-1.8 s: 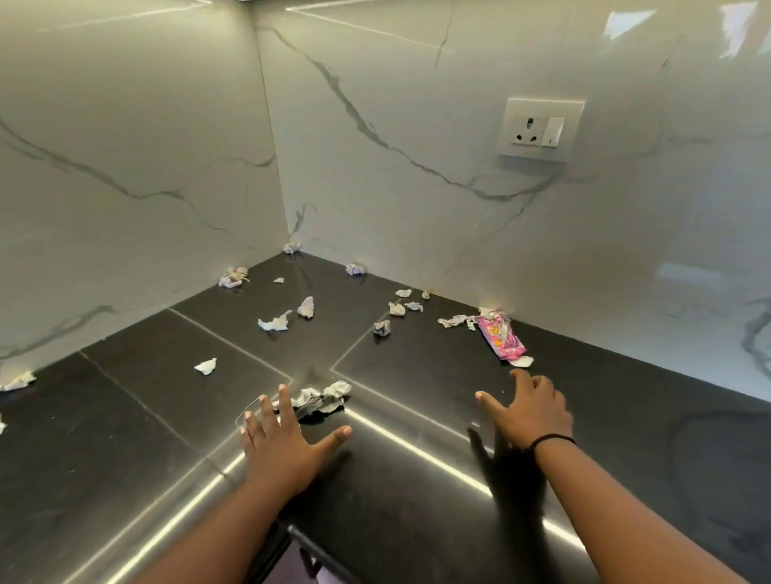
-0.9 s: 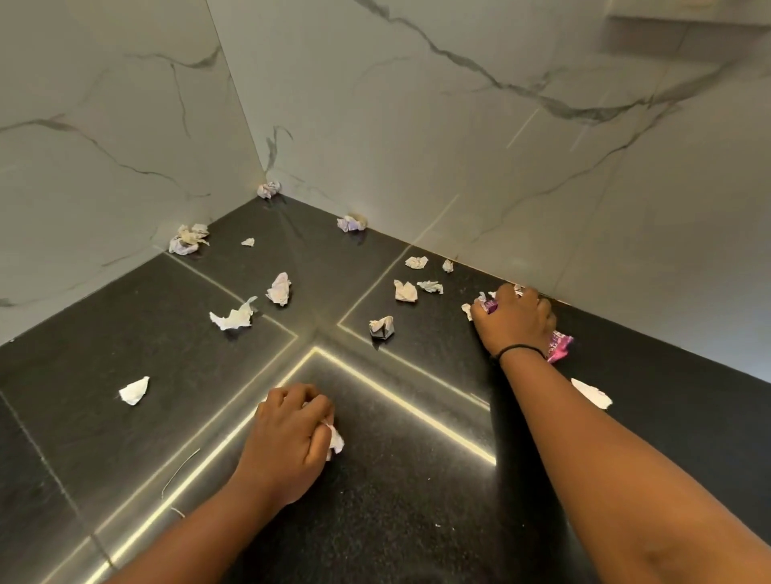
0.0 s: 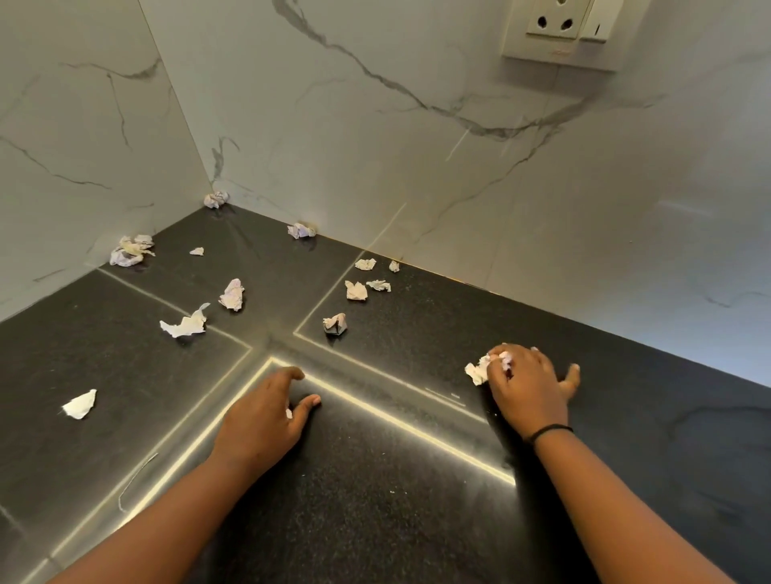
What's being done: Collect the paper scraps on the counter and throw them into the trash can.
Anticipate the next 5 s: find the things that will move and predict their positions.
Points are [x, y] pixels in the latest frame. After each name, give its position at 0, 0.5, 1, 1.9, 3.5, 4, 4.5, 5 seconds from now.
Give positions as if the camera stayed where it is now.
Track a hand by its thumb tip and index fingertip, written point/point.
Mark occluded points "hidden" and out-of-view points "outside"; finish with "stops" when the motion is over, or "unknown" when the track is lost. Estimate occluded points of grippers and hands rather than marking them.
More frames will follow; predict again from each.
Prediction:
pink wrapper: [505, 360] [487, 352] [470, 345] [472, 345] outside hidden hidden hidden
large crumpled paper scrap: [289, 413] hidden hidden [278, 398] outside hidden hidden hidden
twisted paper strip: [478, 371] [465, 364] [462, 339] [462, 343] hidden hidden hidden hidden
left hand: [316, 396]/[301, 373] [359, 322]/[344, 328] [389, 287]/[380, 253] [296, 401]/[282, 407] outside outside outside outside
right hand: [498, 360]/[487, 360] [471, 368]/[488, 372] [458, 344]/[464, 328] [462, 343]/[468, 327] outside outside outside outside/[164, 485]

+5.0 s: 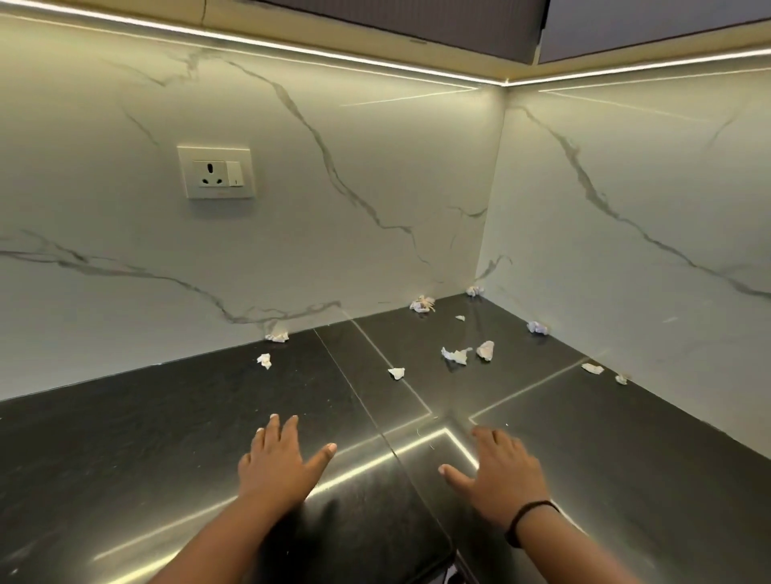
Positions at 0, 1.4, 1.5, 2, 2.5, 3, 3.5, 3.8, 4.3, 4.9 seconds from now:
oval paper scrap: [593, 368] [593, 368] [593, 368] [593, 368] [593, 368] [571, 347] hidden hidden hidden hidden
large crumpled paper wad: [422, 305] [422, 305] [422, 305] [422, 305] [422, 305] [451, 303] [466, 311] [463, 325] [439, 394] [423, 474]
triangular white paper scrap: [396, 372] [396, 372] [396, 372] [396, 337] hidden hidden hidden hidden hidden hidden
crumpled off-white paper: [277, 336] [297, 341] [297, 340] hidden hidden hidden hidden hidden hidden hidden
left hand: [333, 441]/[292, 410] [306, 334]/[296, 334] [304, 331]/[297, 339] [402, 339]/[401, 335] [415, 312]/[417, 299] [455, 305]/[455, 302] [473, 308]/[461, 307] [466, 318]/[459, 328] [446, 391]/[439, 397] [445, 459]/[446, 492]
right hand: [442, 460]/[471, 421] [433, 348]/[463, 327] [436, 338]/[469, 332] [411, 344]/[419, 353] [591, 352]/[618, 368] [567, 342]/[575, 352] [524, 320]/[530, 327] [508, 324]/[520, 338] [496, 377]/[508, 399] [445, 403]/[460, 459]

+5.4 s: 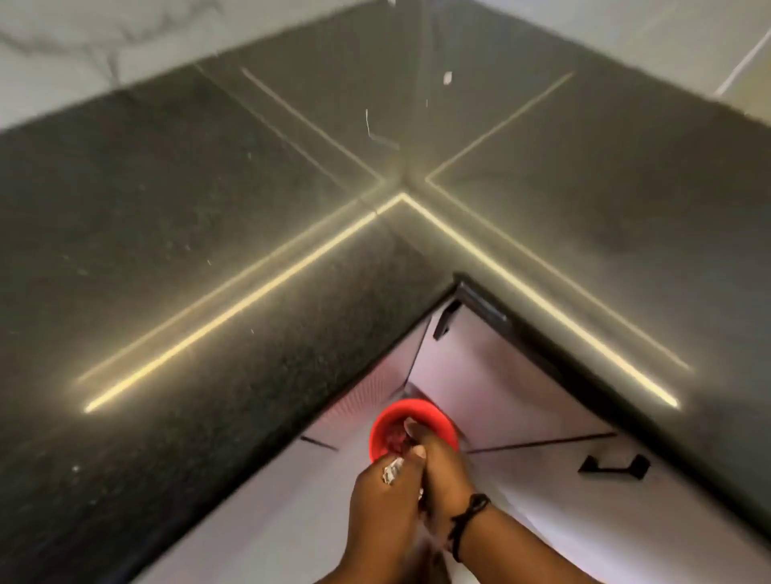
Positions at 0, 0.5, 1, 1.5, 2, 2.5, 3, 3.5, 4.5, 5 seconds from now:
crumpled paper ball: outside outside outside outside outside outside outside outside [456, 74] [469, 120]
large crumpled paper wad: [393, 471] [416, 476] hidden hidden hidden hidden hidden hidden hidden hidden
tiny white paper scrap: outside outside outside outside outside outside outside [393, 4] [394, 55] [382, 58]
left hand: [416, 440]/[428, 483] [403, 437]/[418, 462] [412, 422]/[424, 436] [600, 466]/[533, 330] [440, 219]/[391, 172] [420, 129]/[379, 105] [408, 51]/[378, 28] outside [382, 57]/[394, 49] [387, 59]/[380, 42]
right hand: [403, 419]/[393, 436] [445, 443]/[422, 455] [443, 424]/[455, 443] [450, 368]/[454, 347] [490, 203]/[515, 139] [460, 128]/[486, 96] [445, 63]/[429, 66] outside [449, 77]/[447, 75] [463, 87]/[457, 90]

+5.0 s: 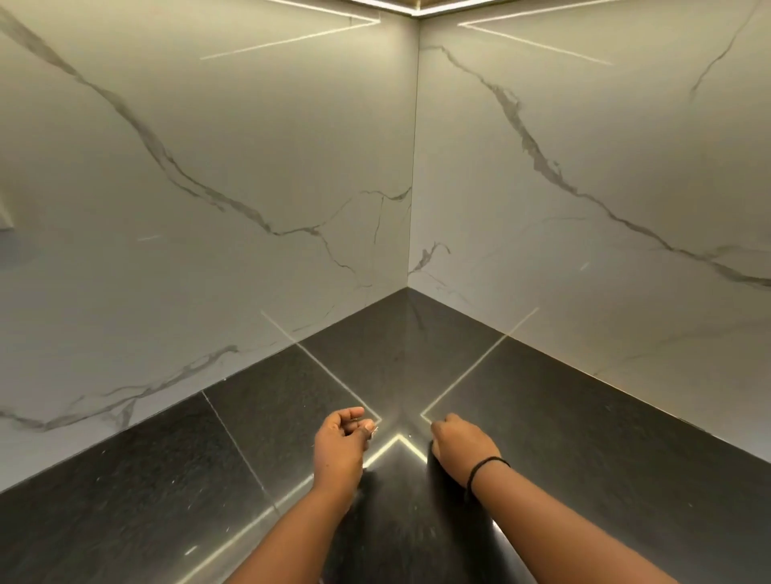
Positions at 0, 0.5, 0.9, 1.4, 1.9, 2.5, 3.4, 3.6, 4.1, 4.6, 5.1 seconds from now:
crumpled paper ball: [450, 477] outside outside outside outside hidden hidden hidden hidden hidden hidden
tiny white paper scrap: [365, 430] outside outside outside hidden hidden hidden hidden hidden hidden hidden
thin white thread: [349, 437] [349, 437] [349, 437] [349, 437] [349, 437] [349, 437] [349, 437] [349, 437] [338, 435] [343, 440] [363, 461]
left hand: [370, 427]/[364, 413] outside outside outside outside outside outside outside/[242, 519] [272, 548]/[249, 481] stops
right hand: [441, 433]/[437, 427] outside outside outside outside outside outside/[350, 583] [353, 539]/[356, 523] [345, 428]/[346, 436] [353, 431]/[355, 433] [367, 466]/[368, 474]

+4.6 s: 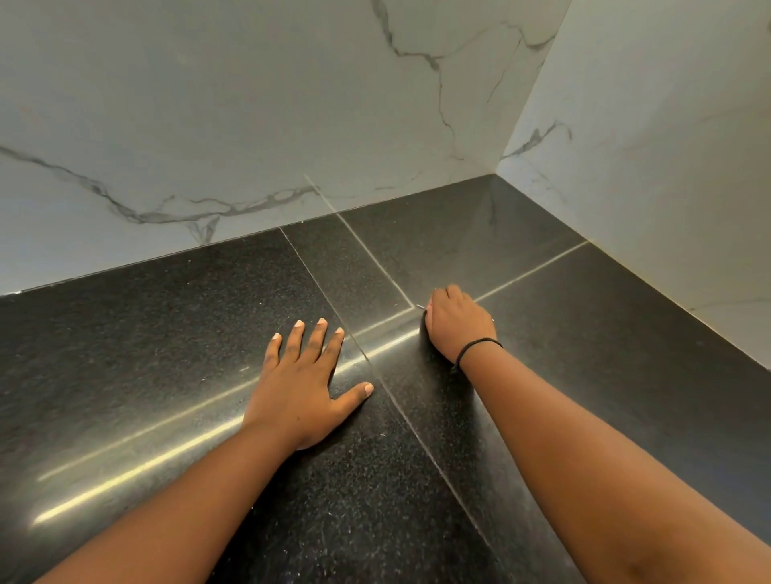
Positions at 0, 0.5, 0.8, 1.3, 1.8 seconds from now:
thin white thread: [423, 308] [454, 330] [494, 407] outside outside
left hand: [369, 381]/[339, 320] [367, 382]/[339, 323] [383, 401]/[362, 347] outside outside
right hand: [438, 301]/[437, 304] [460, 335]/[460, 342] [494, 416]/[494, 429] outside outside

